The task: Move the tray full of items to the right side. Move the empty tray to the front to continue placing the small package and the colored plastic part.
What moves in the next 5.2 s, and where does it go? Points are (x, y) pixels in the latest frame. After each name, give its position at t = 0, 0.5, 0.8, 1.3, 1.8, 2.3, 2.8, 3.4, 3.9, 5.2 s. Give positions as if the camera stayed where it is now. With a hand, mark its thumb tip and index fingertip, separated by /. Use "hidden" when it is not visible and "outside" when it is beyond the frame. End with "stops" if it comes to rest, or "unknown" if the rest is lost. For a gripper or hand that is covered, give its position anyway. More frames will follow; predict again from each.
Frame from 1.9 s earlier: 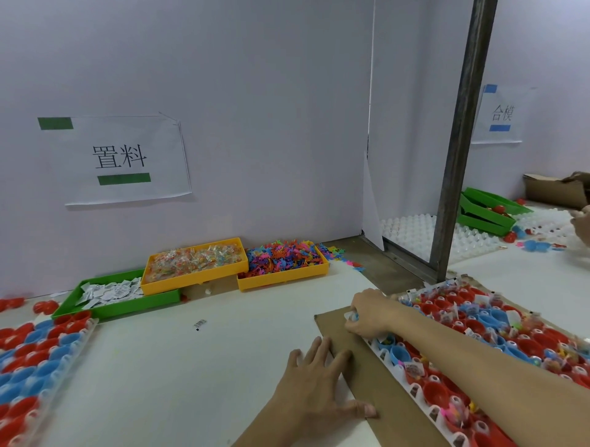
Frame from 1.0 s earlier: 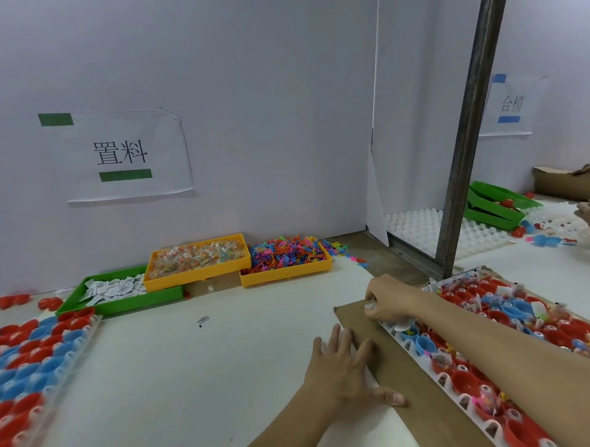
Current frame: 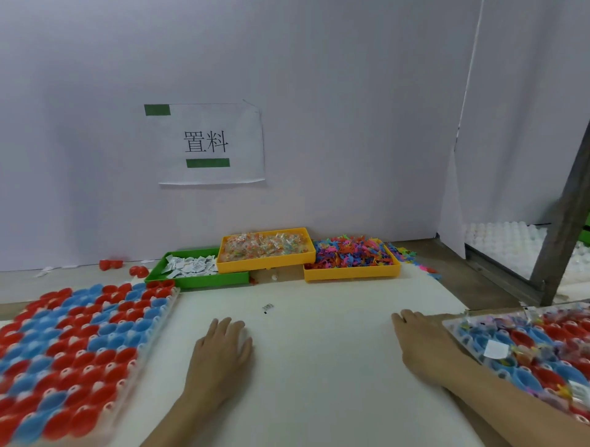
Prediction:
white tray of empty red and blue egg halves: (74, 355) (74, 355) (52, 339) (74, 341) (138, 339) (219, 337) (232, 342) (228, 346) (281, 340) (279, 317)
left hand: (249, 333)/(246, 316) (186, 300)/(177, 293) (175, 326)/(160, 295) (162, 335)/(170, 306) (218, 336)/(226, 315) (308, 333)/(311, 312) (271, 296)/(263, 294) (159, 296)/(160, 324) (196, 301)/(203, 325) (199, 287)/(214, 292)
right hand: (412, 339)/(394, 318) (327, 308)/(312, 295) (294, 312)/(281, 300) (297, 310)/(286, 300) (297, 309)/(286, 298) (336, 293)/(328, 283) (328, 298)/(318, 289) (314, 305)/(306, 293) (353, 292)/(344, 292) (346, 288)/(334, 293)

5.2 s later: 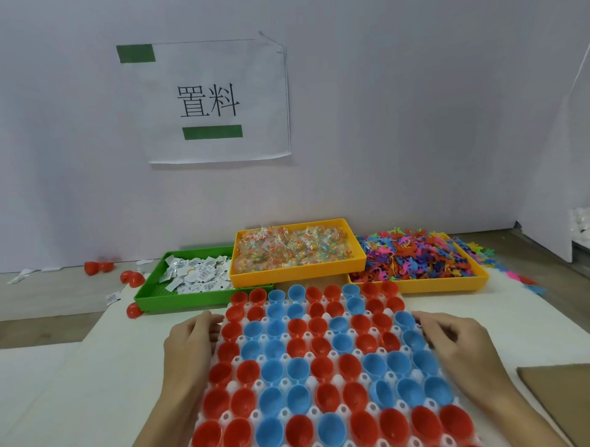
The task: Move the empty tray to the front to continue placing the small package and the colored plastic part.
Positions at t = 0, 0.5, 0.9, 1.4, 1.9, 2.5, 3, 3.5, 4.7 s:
white tray of empty red and blue egg halves: (323, 361) (323, 376) stops
right hand: (419, 317)/(403, 326) (422, 278)/(413, 269) (406, 279)/(401, 277) (410, 267)/(405, 267) (409, 260)/(402, 255) (415, 253)/(410, 253) (399, 283)/(397, 281) (401, 287)/(400, 281) (407, 267)/(408, 261)

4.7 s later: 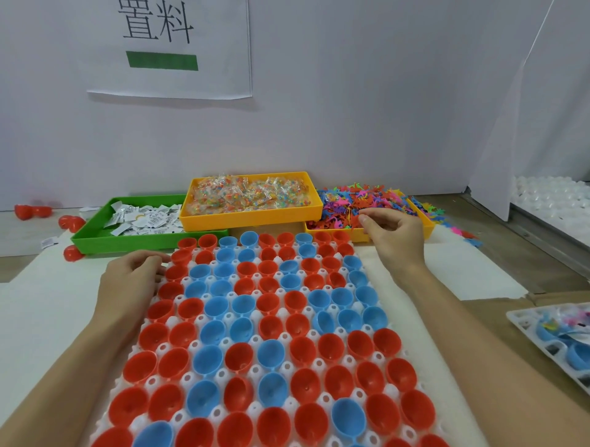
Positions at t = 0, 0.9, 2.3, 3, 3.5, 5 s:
small red plastic part: (357, 213) (345, 226) hidden hidden hidden hidden
small clear package with orange contents: hidden hidden (291, 187) (259, 199) (256, 191) (299, 194)
left hand: (154, 258)/(175, 256) (155, 259)/(175, 255) (152, 258)/(172, 254) (262, 208)/(262, 183) (258, 200)/(255, 192) (276, 203)/(272, 186)
right hand: (361, 214)/(362, 207) (349, 224)/(344, 217) (296, 184)/(299, 184) (267, 199)/(263, 195) (265, 184)/(260, 188) (305, 196)/(304, 193)

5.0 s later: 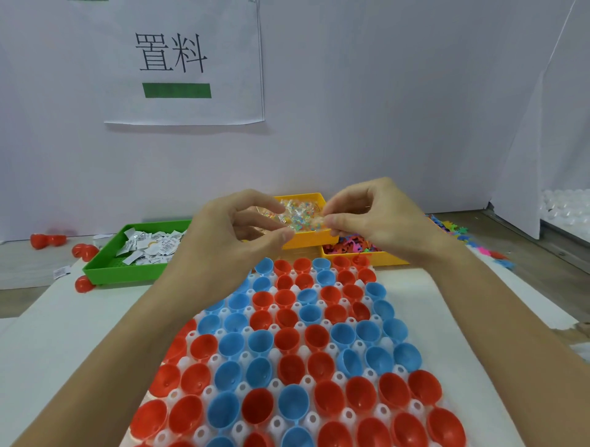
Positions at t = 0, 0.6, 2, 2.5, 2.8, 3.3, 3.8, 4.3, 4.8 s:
small clear package with orange contents: (319, 222) (360, 260) hidden (360, 260) stops
small white paper packet: hidden hidden hidden hidden hidden hidden (232, 216) (287, 219) (286, 210)
left hand: (294, 232)/(289, 213) (270, 215)/(269, 203) (201, 221)/(207, 222) (154, 255)/(165, 252) (181, 243)/(170, 250) (175, 243)/(172, 244) (228, 198)/(233, 201) (294, 197)/(285, 196) (285, 211)/(284, 213)
right hand: (323, 221)/(321, 219) (359, 257)/(353, 255) (265, 217)/(259, 217) (319, 202)/(308, 203) (358, 164)/(343, 165) (356, 164)/(342, 165) (307, 194)/(294, 198) (288, 207)/(284, 209) (289, 205)/(287, 204)

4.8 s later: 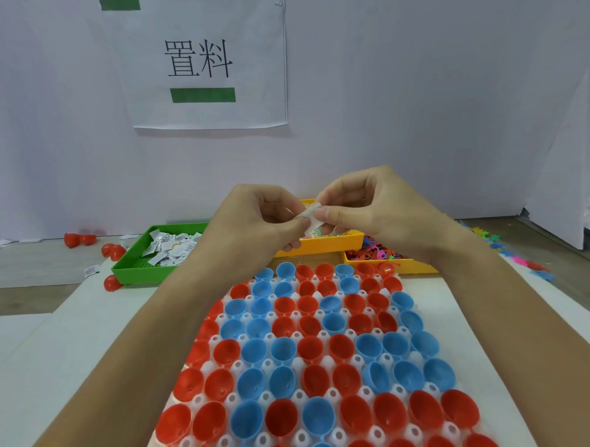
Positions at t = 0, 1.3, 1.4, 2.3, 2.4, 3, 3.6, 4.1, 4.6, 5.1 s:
small white paper packet: (311, 216) (388, 264) stops
small pink plastic part: hidden hidden hidden hidden hidden (385, 227) (287, 202) (322, 217) (364, 262) (364, 264)
left hand: (311, 217)/(309, 219) (289, 205)/(291, 198) (289, 206)/(292, 198) (278, 199)/(288, 192) (278, 200)/(287, 193) (282, 203)/(289, 196) (307, 217)/(304, 216) (309, 232)/(306, 235) (296, 219)/(296, 223) (291, 212)/(286, 221)
right hand: (315, 211)/(313, 210) (382, 261)/(379, 260) (380, 263)/(376, 261) (416, 241)/(398, 237) (407, 250)/(397, 244) (385, 221)/(392, 226) (298, 201)/(292, 201) (324, 216)/(320, 218) (365, 255)/(356, 257) (354, 235)/(348, 236)

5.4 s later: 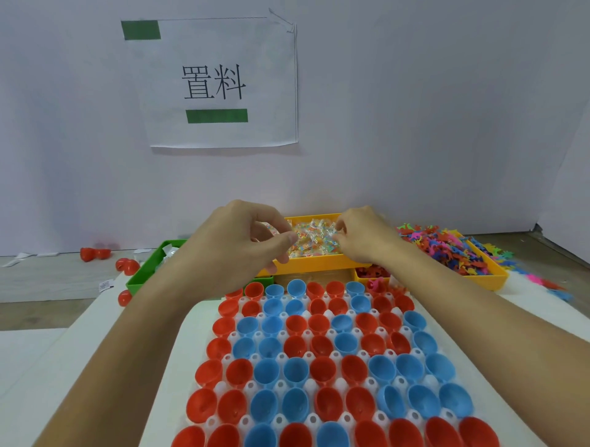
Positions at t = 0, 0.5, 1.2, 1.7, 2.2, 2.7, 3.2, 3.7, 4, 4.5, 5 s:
small clear package with green and orange contents: hidden (328, 219) (327, 229) (315, 216) (319, 216) (316, 218) (361, 256) (374, 286) hidden hidden hidden
left hand: (298, 230)/(296, 239) (305, 233)/(304, 236) (329, 248)/(326, 223) (327, 224)/(312, 222) (325, 228)/(327, 206) (326, 223)/(321, 217) (329, 229)/(325, 206) (326, 228)/(324, 216) (316, 226)/(318, 212) (200, 233)/(212, 232) (228, 274)/(203, 276)
right hand: (333, 232)/(338, 233) (325, 217)/(330, 217) (325, 245)/(318, 214) (325, 217)/(316, 211) (327, 212)/(321, 209) (328, 214)/(312, 219) (361, 251)/(361, 252) (374, 282)/(369, 281) (374, 282)/(367, 280) (374, 258)/(361, 262) (375, 240)/(363, 245)

